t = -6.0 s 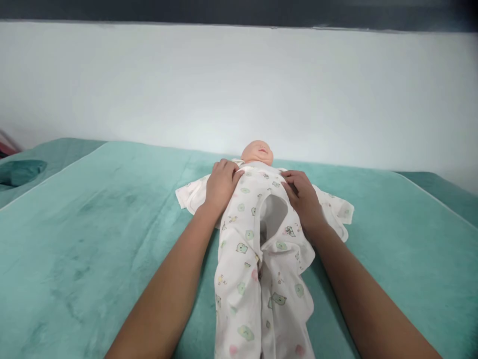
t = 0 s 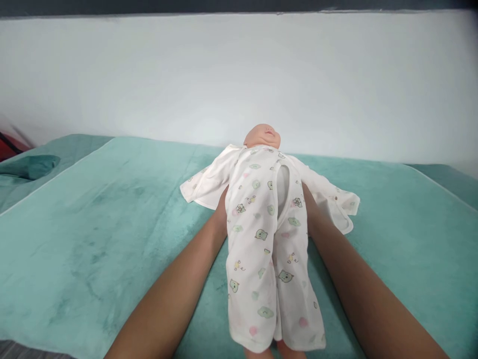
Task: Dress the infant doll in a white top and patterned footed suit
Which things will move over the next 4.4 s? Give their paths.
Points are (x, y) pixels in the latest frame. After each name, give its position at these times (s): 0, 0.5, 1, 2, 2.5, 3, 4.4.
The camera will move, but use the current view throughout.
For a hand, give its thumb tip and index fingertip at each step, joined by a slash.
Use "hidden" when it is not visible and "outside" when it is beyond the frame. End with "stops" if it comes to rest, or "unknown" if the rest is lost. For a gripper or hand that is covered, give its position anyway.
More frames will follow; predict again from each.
white buttoned baby top: (261, 160) (261, 160) (261, 160) (261, 160) (261, 160) (261, 160) (262, 180)
patterned baby pants: hidden (270, 236) (272, 240) (278, 284) (276, 282) (271, 276) (271, 276)

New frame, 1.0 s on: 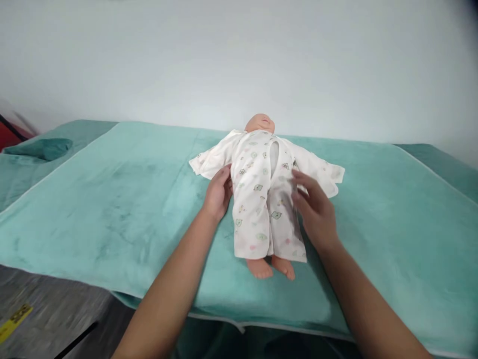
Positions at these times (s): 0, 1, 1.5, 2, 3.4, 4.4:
white buttoned baby top: (260, 145) (260, 145) (260, 145) (260, 145) (260, 163) (259, 170)
patterned baby pants: (266, 194) (269, 215) (268, 216) (265, 220) stops
left hand: (234, 172)/(237, 166) (249, 279)/(250, 264) (256, 283)/(254, 271) (225, 211)/(230, 199) (206, 190)/(204, 187) (239, 157)/(243, 160)
right hand: (294, 193)/(291, 182) (271, 290)/(258, 287) (301, 275)/(299, 276) (301, 219)/(294, 209) (328, 198)/(329, 194) (286, 143)/(288, 152)

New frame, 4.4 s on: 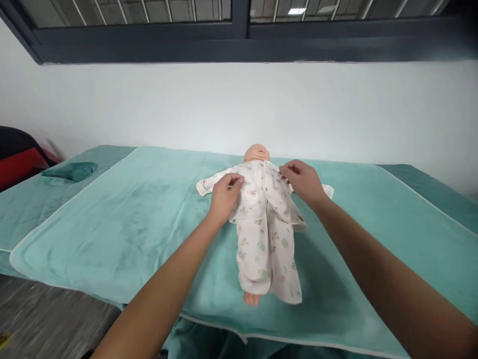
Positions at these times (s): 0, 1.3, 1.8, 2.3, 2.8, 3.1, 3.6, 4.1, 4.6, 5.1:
white buttoned baby top: (260, 187) (260, 175) (259, 176) (262, 177) (260, 181) stops
left hand: (242, 180)/(245, 182) (259, 158)/(259, 158) (261, 158)/(259, 154) (256, 162)/(259, 155) (255, 162)/(262, 161) (252, 167)/(258, 167) (259, 171)/(260, 174) stops
right hand: (279, 168)/(281, 175) (264, 158)/(260, 158) (257, 164)/(258, 161) (260, 164)/(261, 160) (262, 163)/(263, 163) (261, 163)/(262, 166) (263, 174)/(265, 177) (268, 171)/(267, 174) (263, 176)/(263, 172) (264, 176)/(264, 172)

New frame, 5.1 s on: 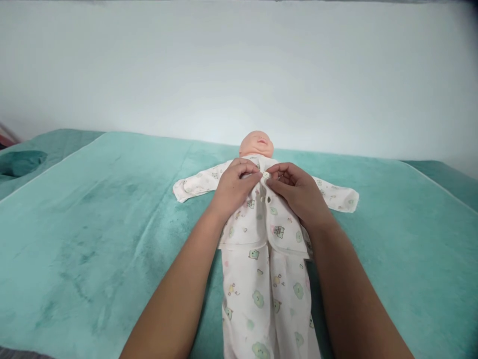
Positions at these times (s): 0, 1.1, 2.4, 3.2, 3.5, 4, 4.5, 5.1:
left hand: (259, 176)/(260, 179) (274, 197)/(268, 199) (265, 204)/(268, 191) (266, 201)/(268, 201) (267, 206)/(267, 207) (217, 173)/(217, 167) (183, 201)/(176, 188) (166, 197)/(166, 184)
right hand: (268, 181)/(268, 174) (270, 188)/(277, 199) (270, 204)/(272, 198) (270, 197)/(270, 191) (273, 193)/(273, 189) (290, 175)/(288, 166) unknown

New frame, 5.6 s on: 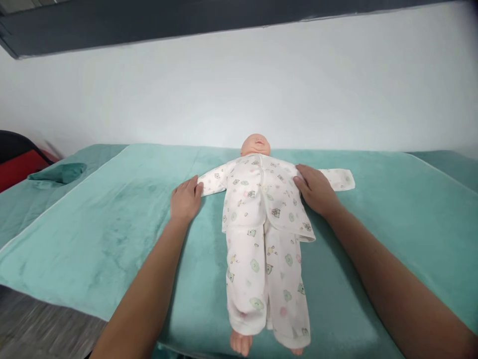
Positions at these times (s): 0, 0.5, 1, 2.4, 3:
right hand: (300, 177)/(298, 166) (299, 214)/(295, 196) outside/(270, 336) outside (338, 266)/(335, 262)

